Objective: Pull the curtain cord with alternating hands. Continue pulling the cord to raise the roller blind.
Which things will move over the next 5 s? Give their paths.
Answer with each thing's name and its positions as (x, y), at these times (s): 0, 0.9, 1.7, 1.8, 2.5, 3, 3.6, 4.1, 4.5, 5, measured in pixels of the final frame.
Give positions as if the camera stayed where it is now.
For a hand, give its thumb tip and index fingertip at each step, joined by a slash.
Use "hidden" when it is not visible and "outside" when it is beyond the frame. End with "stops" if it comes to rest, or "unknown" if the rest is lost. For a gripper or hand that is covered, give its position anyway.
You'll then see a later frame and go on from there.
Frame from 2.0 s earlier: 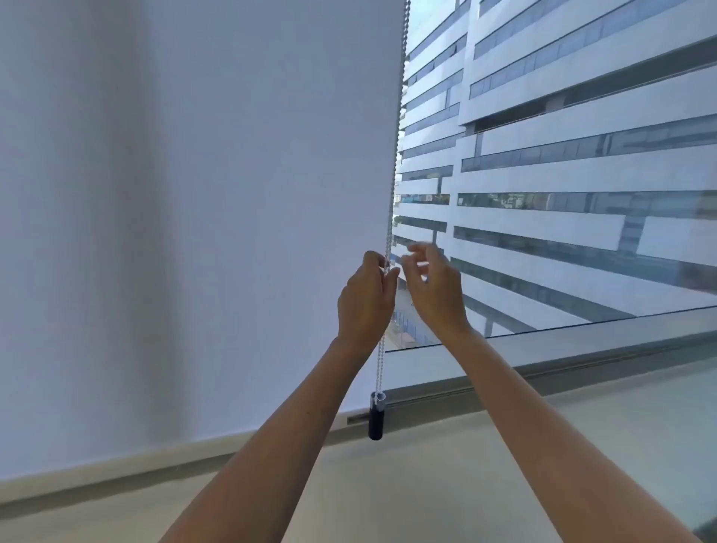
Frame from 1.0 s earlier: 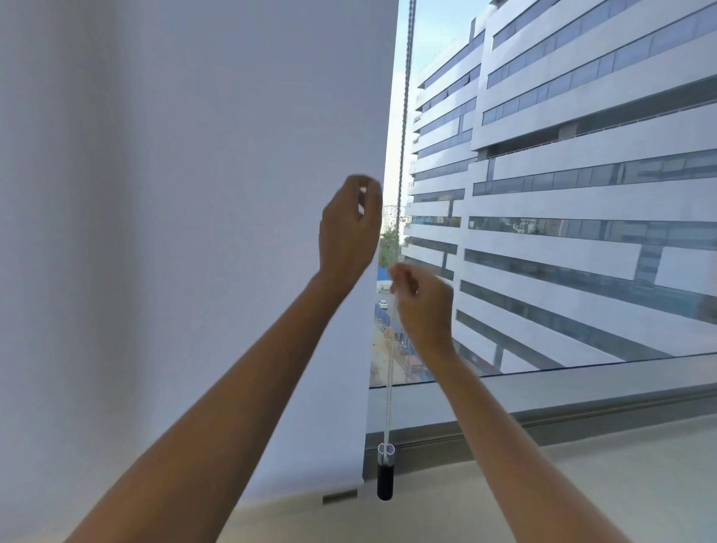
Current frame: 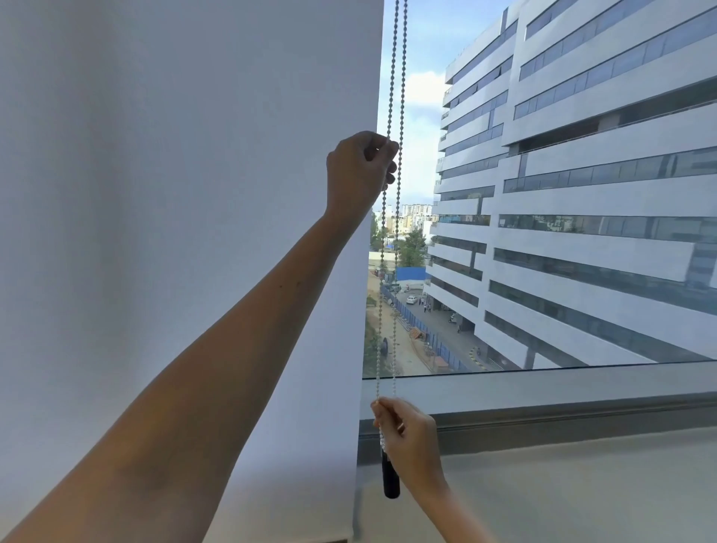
beaded blind cord with black weight: (389, 252) (358, 236) (381, 233) (385, 230) (381, 239) (383, 238) (392, 234) (389, 233) (382, 233) (383, 223)
white roller blind: (185, 271) (185, 271) (165, 244) (171, 240) (179, 230) (174, 212) (165, 201) (170, 170) (165, 148) (162, 111)
left hand: (388, 143)/(390, 151) (363, 130)/(364, 141) (385, 121)/(383, 139) (388, 121)/(388, 148) (389, 168)/(401, 175) (392, 213)/(402, 225) (398, 284)/(404, 290) (379, 147)/(398, 157) (391, 113)/(407, 116) (392, 124)/(409, 136)
right hand: (376, 408)/(370, 409) (365, 134)/(357, 141) (395, 180)/(379, 192) (395, 191)/(379, 203) (377, 323)/(364, 334) (419, 147)/(410, 157) (408, 130)/(397, 127) (397, 198)/(384, 205) (376, 285)/(365, 291) (426, 214)/(411, 229)

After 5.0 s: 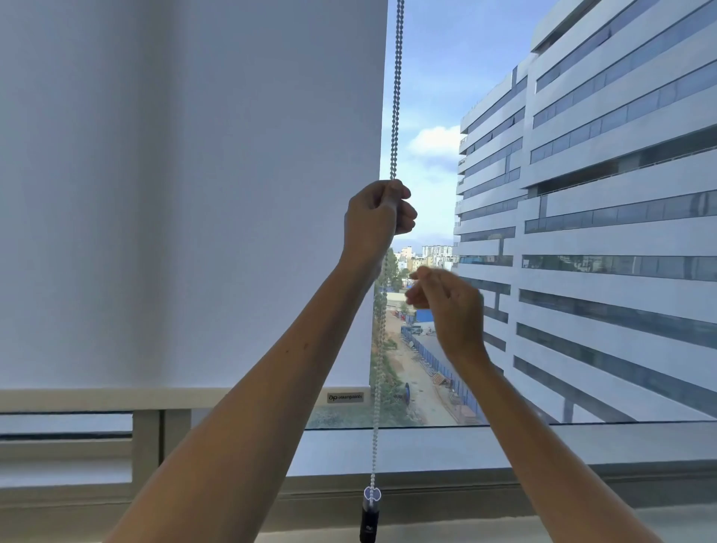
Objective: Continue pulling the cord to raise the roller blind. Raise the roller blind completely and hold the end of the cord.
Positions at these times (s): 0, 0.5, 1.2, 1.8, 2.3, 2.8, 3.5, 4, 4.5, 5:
beaded blind cord with black weight: (384, 274) (391, 270) (397, 261) (381, 254) (368, 253) (381, 250) (373, 260) (379, 259) (371, 257) (372, 252)
white roller blind: (190, 204) (173, 173) (166, 157) (155, 102) (143, 87) (125, 55) (110, 33) (84, 21) outside outside
left hand: (391, 188)/(406, 198) (399, 284)/(415, 295) (392, 283)/(415, 296) (387, 149)/(405, 154) (380, 168)/(396, 181) (388, 244)/(401, 261) (381, 323)/(392, 342) (369, 277)/(399, 294) (376, 182)/(398, 188) (377, 193)/(395, 200)
right hand: (423, 267)/(410, 280) (404, 145)/(402, 155) (403, 166)/(393, 175) (375, 304)/(363, 315) (372, 327)/(365, 334) (396, 122)/(396, 137) (383, 147)/(382, 155) (387, 146)/(375, 145) (365, 326)/(354, 333) (366, 325)/(357, 328)

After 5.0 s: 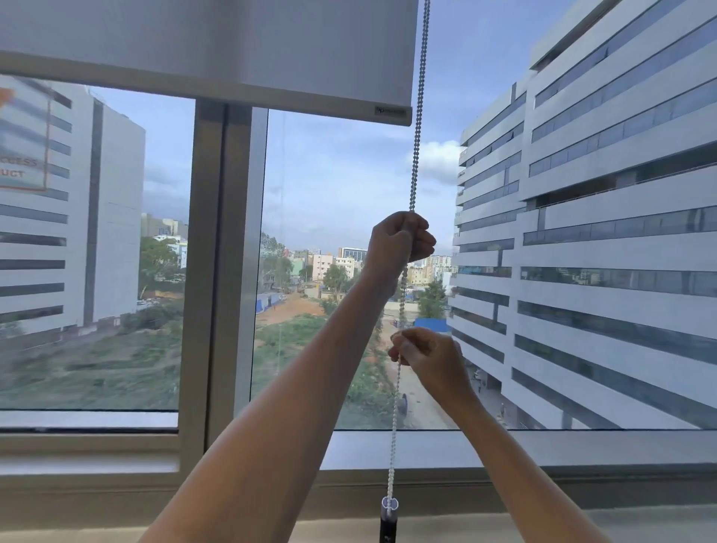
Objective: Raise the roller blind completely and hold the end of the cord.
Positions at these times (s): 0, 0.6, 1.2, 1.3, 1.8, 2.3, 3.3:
beaded blind cord with black weight: (404, 274) (401, 262) (409, 267) (410, 269) (422, 288) (413, 298) (387, 342)
white roller blind: (208, 50) (209, 21) (267, 10) (275, 12) hidden hidden hidden
left hand: (409, 225)/(425, 233) (397, 296)/(412, 307) (406, 376)/(420, 392) (406, 377)/(419, 393) (417, 406)/(423, 421) (417, 430)/(414, 417) (382, 492)/(392, 494)
right hand: (398, 335)/(391, 338) (399, 244)/(402, 239) (425, 174)/(412, 172) (427, 180)/(413, 177) (429, 220)/(418, 220) (417, 246)/(422, 237) (368, 485)/(358, 491)

